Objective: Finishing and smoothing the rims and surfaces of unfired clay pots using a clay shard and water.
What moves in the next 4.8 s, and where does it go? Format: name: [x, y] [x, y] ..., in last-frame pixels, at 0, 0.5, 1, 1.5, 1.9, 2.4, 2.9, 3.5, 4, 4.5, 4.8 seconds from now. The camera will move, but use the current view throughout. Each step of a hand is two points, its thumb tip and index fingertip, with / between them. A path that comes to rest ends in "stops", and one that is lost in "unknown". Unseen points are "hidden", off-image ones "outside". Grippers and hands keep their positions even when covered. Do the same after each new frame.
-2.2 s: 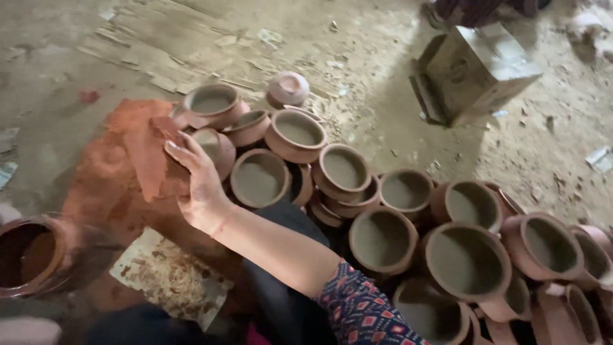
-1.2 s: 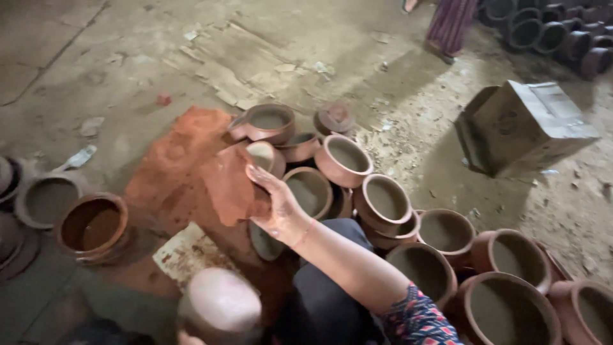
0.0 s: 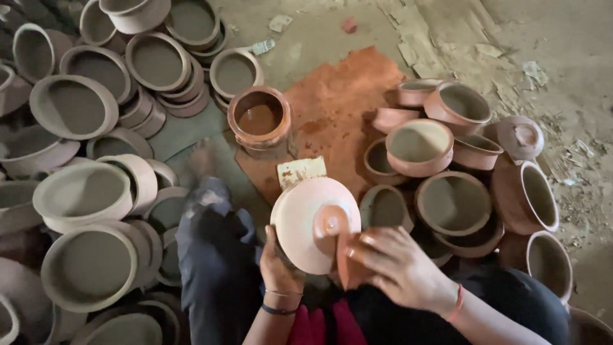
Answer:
flat reddish-brown smoothing pad: [354, 260] [343, 259] [323, 253] [332, 260] [368, 196] [350, 239] [352, 190] [346, 243] [364, 185] [378, 208] [370, 208]
small round clay pot: [315, 225] [311, 226] [316, 220] [313, 218] [318, 226] [307, 213] [318, 227] [311, 220] [326, 225] [321, 239] [333, 240]
left hand: [266, 226]/[290, 211] [263, 227]/[288, 211] [270, 227]/[296, 215] [260, 230]/[295, 214] [272, 234]/[296, 225] [258, 226]/[282, 208] [265, 229]/[293, 216] [266, 234]/[287, 215] [273, 229]/[298, 213] [282, 224]/[307, 215] [306, 234]/[333, 219]
right hand: [369, 280]/[348, 247] [360, 277]/[338, 249] [341, 267]/[316, 249] [349, 272]/[326, 254] [365, 187]/[357, 170] [360, 257]/[340, 250] [357, 221]/[353, 194] [353, 265]/[338, 247] [363, 197]/[361, 167] [401, 204]/[383, 177] [392, 224]/[376, 174]

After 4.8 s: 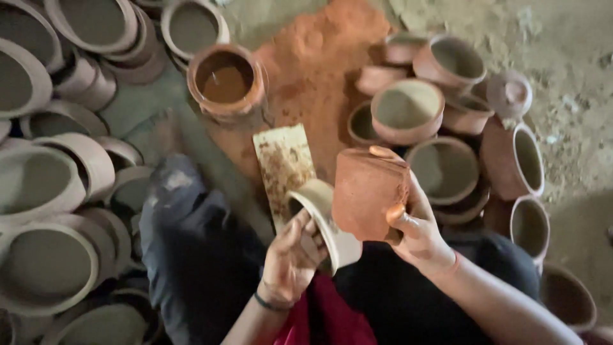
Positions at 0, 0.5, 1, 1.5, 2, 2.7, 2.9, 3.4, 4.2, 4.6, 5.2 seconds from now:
flat reddish-brown smoothing pad: [370, 195] [358, 226] [363, 214] [336, 243] [313, 226] [303, 245] [313, 224] [304, 233] [323, 200] [302, 228] [304, 224]
small round clay pot: [325, 226] [312, 224] [315, 227] [295, 220] [306, 234] [301, 236] [311, 237] [303, 236] [314, 220] [303, 229] [305, 235]
left hand: [296, 221]/[324, 202] [298, 220]/[324, 200] [301, 224]/[324, 206] [270, 195]/[311, 191] [270, 192]/[308, 192] [266, 194]/[314, 201] [272, 195]/[317, 198] [262, 181]/[316, 191] [277, 190]/[312, 192] [253, 175]/[311, 182] [260, 179]/[312, 185]
right hand: [397, 217]/[376, 155] [364, 263]/[359, 206] [376, 253]/[373, 192] [348, 264]/[333, 227] [324, 260]/[303, 236] [320, 270]/[295, 256] [321, 254]/[305, 227] [313, 258]/[292, 240] [325, 225]/[309, 198] [316, 247]/[295, 236] [319, 244]/[296, 232]

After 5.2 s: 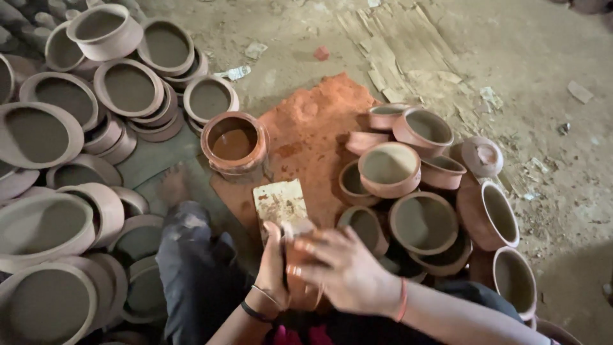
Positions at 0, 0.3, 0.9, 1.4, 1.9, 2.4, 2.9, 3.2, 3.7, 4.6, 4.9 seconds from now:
flat reddish-brown smoothing pad: [304, 263] [312, 252] [318, 248] [333, 233] [327, 237] [373, 185] [376, 179] [389, 162] [336, 222] [345, 220] [347, 219]
small round clay pot: [301, 265] [301, 261] [305, 266] [312, 251] [309, 257] [300, 263] [273, 248] [299, 226] stops
left hand: [266, 224]/[312, 229] [271, 225]/[309, 234] [273, 234]/[313, 237] [280, 230]/[325, 238] [282, 229]/[329, 239] [282, 240]/[305, 242] [272, 218]/[290, 227] [290, 184]/[288, 180] [196, 233]/[171, 209] [209, 254]/[183, 238] [200, 263]/[198, 253]
right hand: [317, 283]/[296, 270] [322, 272]/[302, 259] [326, 271]/[308, 248] [335, 258]/[322, 232] [333, 249]/[315, 230] [383, 168]/[375, 162] [396, 162]/[379, 154] [424, 147]/[396, 134] [337, 220]/[331, 200] [343, 221]/[332, 198] [348, 219]/[333, 199]

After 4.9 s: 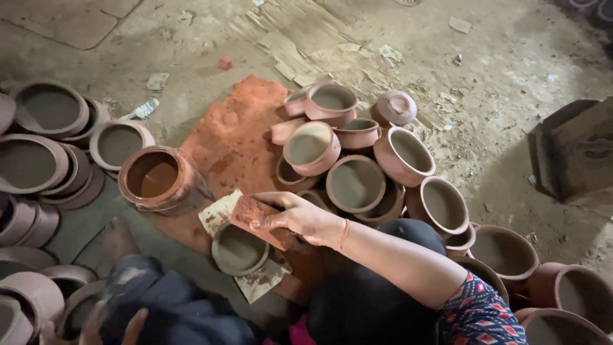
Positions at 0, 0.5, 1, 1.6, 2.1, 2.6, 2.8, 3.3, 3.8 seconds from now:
flat reddish-brown smoothing pad: [259, 221] [261, 208] [236, 213] [239, 224] [217, 219] [229, 198] [217, 238] [270, 262] [273, 254]
left hand: [145, 316]/[135, 308] [145, 331]/[103, 314] [150, 330]/[114, 311] [143, 323]/[103, 310] [138, 329]/[97, 313] [143, 325]/[88, 309] [147, 324]/[90, 307] [151, 321]/[89, 305] [157, 313]/[105, 296]
right hand: [255, 223]/[241, 205] [271, 187]/[260, 195] [234, 232]/[238, 210] [258, 238]/[243, 233] [226, 236]/[224, 230] [230, 218]/[232, 213] [233, 238]/[226, 234] [271, 277]/[258, 259] [285, 263]/[270, 260]

